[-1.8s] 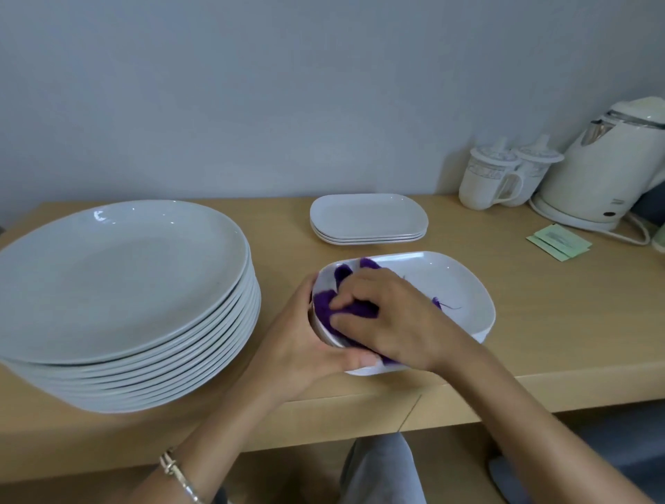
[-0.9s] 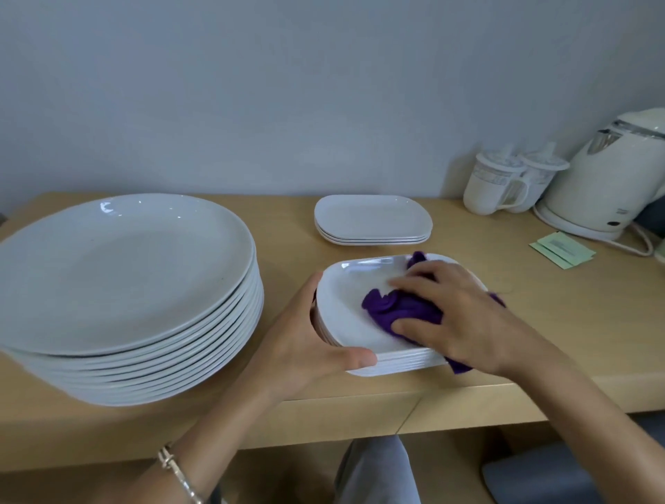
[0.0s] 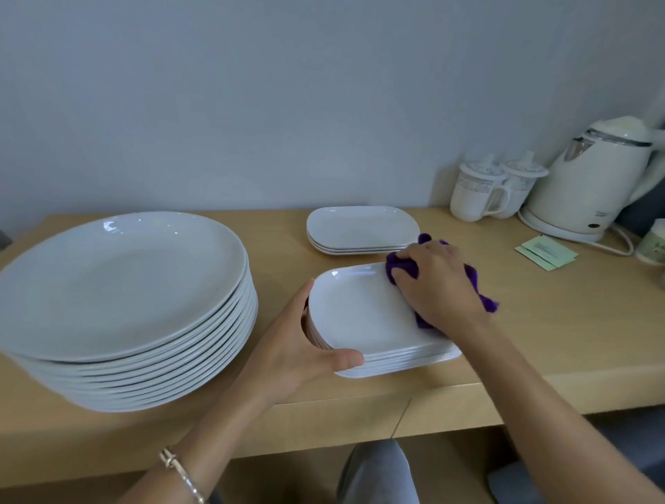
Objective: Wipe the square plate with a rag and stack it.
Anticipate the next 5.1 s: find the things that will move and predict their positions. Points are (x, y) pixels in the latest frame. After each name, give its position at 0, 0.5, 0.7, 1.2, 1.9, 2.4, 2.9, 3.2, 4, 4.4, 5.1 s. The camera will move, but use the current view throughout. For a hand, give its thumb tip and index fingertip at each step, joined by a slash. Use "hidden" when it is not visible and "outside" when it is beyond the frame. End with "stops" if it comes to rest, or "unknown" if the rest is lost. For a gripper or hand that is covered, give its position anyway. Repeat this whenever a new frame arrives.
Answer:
purple rag: (418, 272) (411, 310) (431, 287) (448, 275) (436, 288) (440, 289) (487, 230) (453, 250) (382, 284) (360, 295) (432, 275)
white square plate: (387, 307) (389, 309) (389, 309) (389, 309) (384, 314) (385, 314) (399, 295) (382, 280) (394, 314) (396, 313) (389, 307)
left hand: (365, 367)/(344, 284) (366, 360)/(347, 284) (359, 353)/(343, 338) (360, 348)/(346, 352) (357, 346)/(342, 358) (351, 351)/(371, 331) (360, 278)/(352, 283) (329, 223)/(345, 238) (377, 366)/(344, 284) (373, 362)/(349, 280) (368, 364)/(338, 275)
right hand: (397, 267)/(395, 253) (396, 315)/(381, 299) (422, 288)/(408, 269) (433, 270)/(425, 248) (421, 285)/(413, 265) (424, 286)/(417, 264) (469, 224)/(476, 191) (432, 244)/(432, 218) (369, 284)/(360, 270) (345, 298)/(341, 275) (417, 272)/(412, 250)

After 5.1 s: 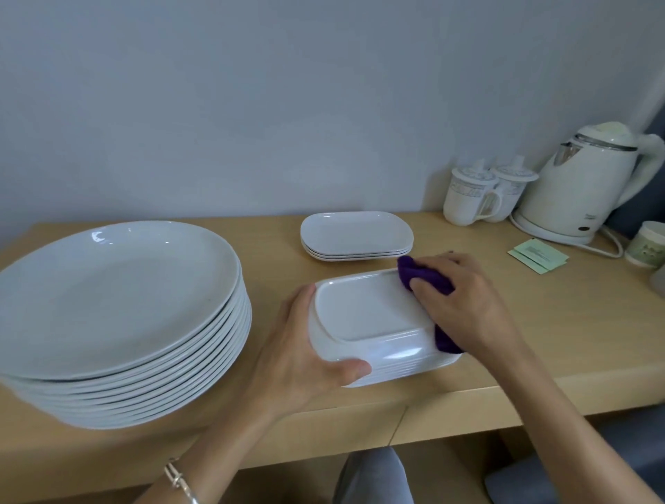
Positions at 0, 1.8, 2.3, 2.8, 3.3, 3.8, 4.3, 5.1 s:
purple rag: (426, 281) (337, 334) (428, 297) (394, 272) (384, 269) (353, 304) (341, 309) (417, 277)
right hand: (412, 278)/(406, 256) (323, 352)/(304, 335) (418, 293)/(401, 281) (381, 269)/(371, 253) (372, 264)/(364, 252) (341, 311)/(331, 286) (328, 316)/(324, 297) (406, 272)/(402, 252)

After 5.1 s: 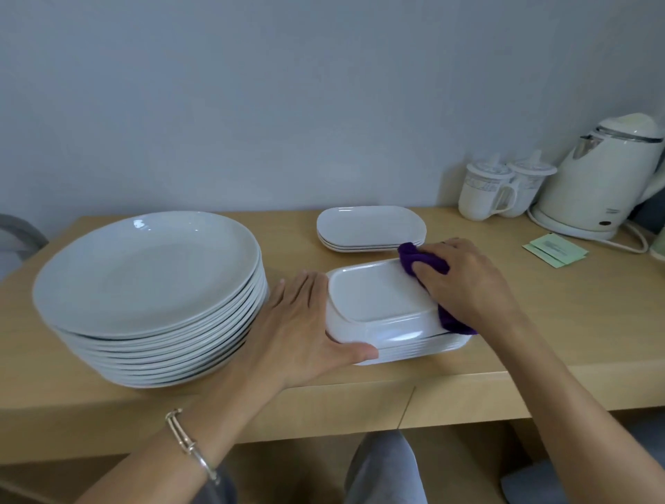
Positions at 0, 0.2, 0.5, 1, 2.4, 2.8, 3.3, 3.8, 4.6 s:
purple rag: (426, 265) (426, 265) (443, 257) (456, 235) (402, 278) (419, 261) (403, 269) (382, 314) (342, 287)
white square plate: (395, 301) (394, 301) (396, 312) (377, 251) (372, 224) stops
left hand: (375, 353)/(337, 281) (373, 356)/(342, 267) (349, 345)/(321, 299) (325, 236)/(312, 261) (330, 223)/(319, 209) (381, 314)/(350, 261) (375, 350)/(361, 277) (374, 352)/(377, 283) (383, 349)/(361, 279)
right hand: (415, 260)/(412, 242) (418, 259)/(416, 243) (436, 247)/(429, 234) (443, 223)/(438, 206) (395, 277)/(392, 262) (413, 257)/(407, 246) (397, 269)/(409, 258) (375, 325)/(366, 311) (331, 290)/(332, 273)

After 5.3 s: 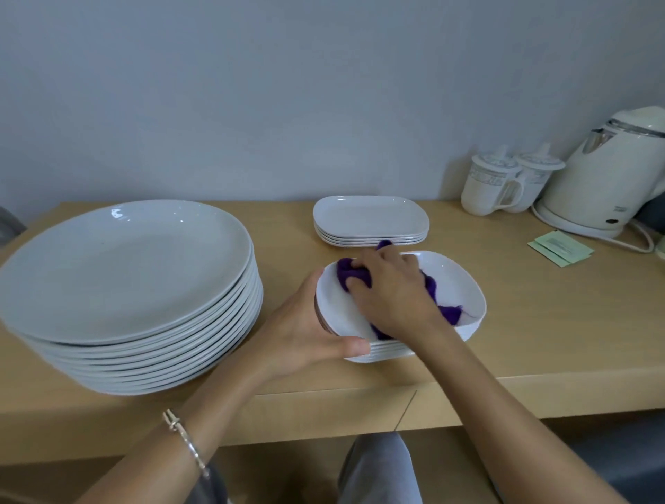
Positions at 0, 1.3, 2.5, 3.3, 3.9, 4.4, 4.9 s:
purple rag: (359, 274) (380, 314) (423, 298) (495, 211) (409, 265) (403, 271) (426, 271)
white square plate: (401, 297) (400, 298) (400, 305) (381, 280) (393, 302) (400, 304) (397, 306)
left hand: (364, 352)/(357, 276) (385, 349)/(357, 271) (382, 362)/(342, 285) (327, 237)/(337, 268) (337, 254)/(327, 274) (387, 367)/(352, 269) (378, 361)/(354, 277)
right hand: (351, 275)/(355, 258) (363, 330)/(355, 325) (406, 307)/(400, 286) (467, 208)/(472, 181) (391, 269)/(390, 250) (393, 270)/(393, 248) (410, 271)/(408, 250)

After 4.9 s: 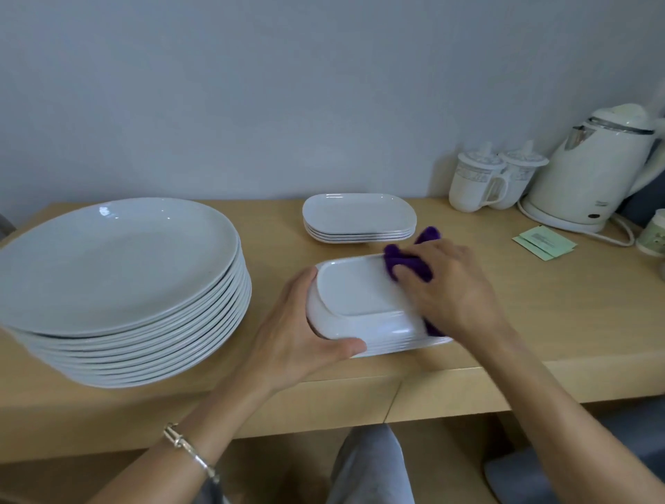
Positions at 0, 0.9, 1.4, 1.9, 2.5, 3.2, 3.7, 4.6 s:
purple rag: (410, 265) (349, 258) (433, 261) (378, 251) (365, 307) (405, 270) (338, 269) (404, 267)
left hand: (362, 351)/(338, 270) (364, 349)/(331, 263) (364, 349)/(334, 268) (364, 348)/(329, 268) (366, 352)/(332, 272) (368, 350)/(348, 268) (365, 353)/(343, 276) (372, 349)/(323, 277)
right hand: (395, 264)/(394, 245) (331, 240)/(333, 234) (409, 235)/(410, 241) (366, 249)/(364, 234) (356, 322)/(340, 302) (394, 271)/(384, 250) (323, 272)/(317, 247) (390, 268)/(382, 244)

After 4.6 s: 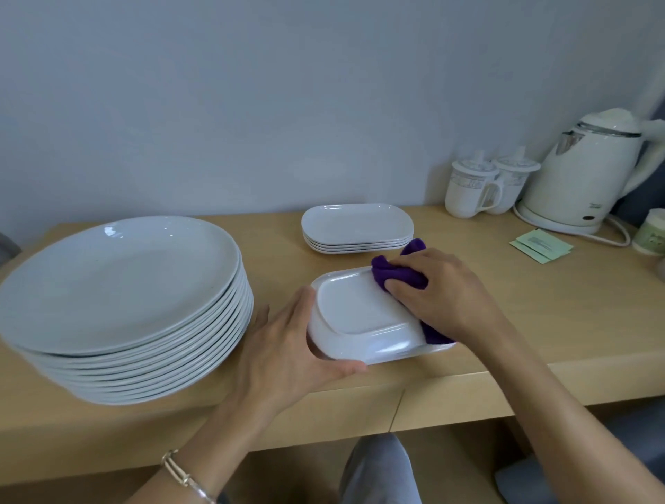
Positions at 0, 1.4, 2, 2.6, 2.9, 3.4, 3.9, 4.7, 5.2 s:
purple rag: (401, 275) (382, 284) (382, 285) (383, 284) (382, 275) (360, 322) (327, 295) (329, 298) (353, 305)
white square plate: (380, 314) (352, 210) (356, 222) stops
left hand: (372, 358)/(322, 288) (297, 223)/(299, 222) (307, 219)/(297, 225) (361, 353)/(338, 281) (359, 356)/(339, 282) (359, 355)/(341, 281) (358, 358)/(343, 284) (363, 356)/(342, 282) (355, 363)/(347, 286)
right hand: (388, 277)/(379, 254) (374, 283)/(372, 267) (374, 282)/(372, 268) (373, 285)/(371, 267) (375, 276)/(381, 258) (348, 338)/(341, 333) (314, 305)/(320, 298) (317, 299)/(320, 291) (341, 313)/(336, 300)

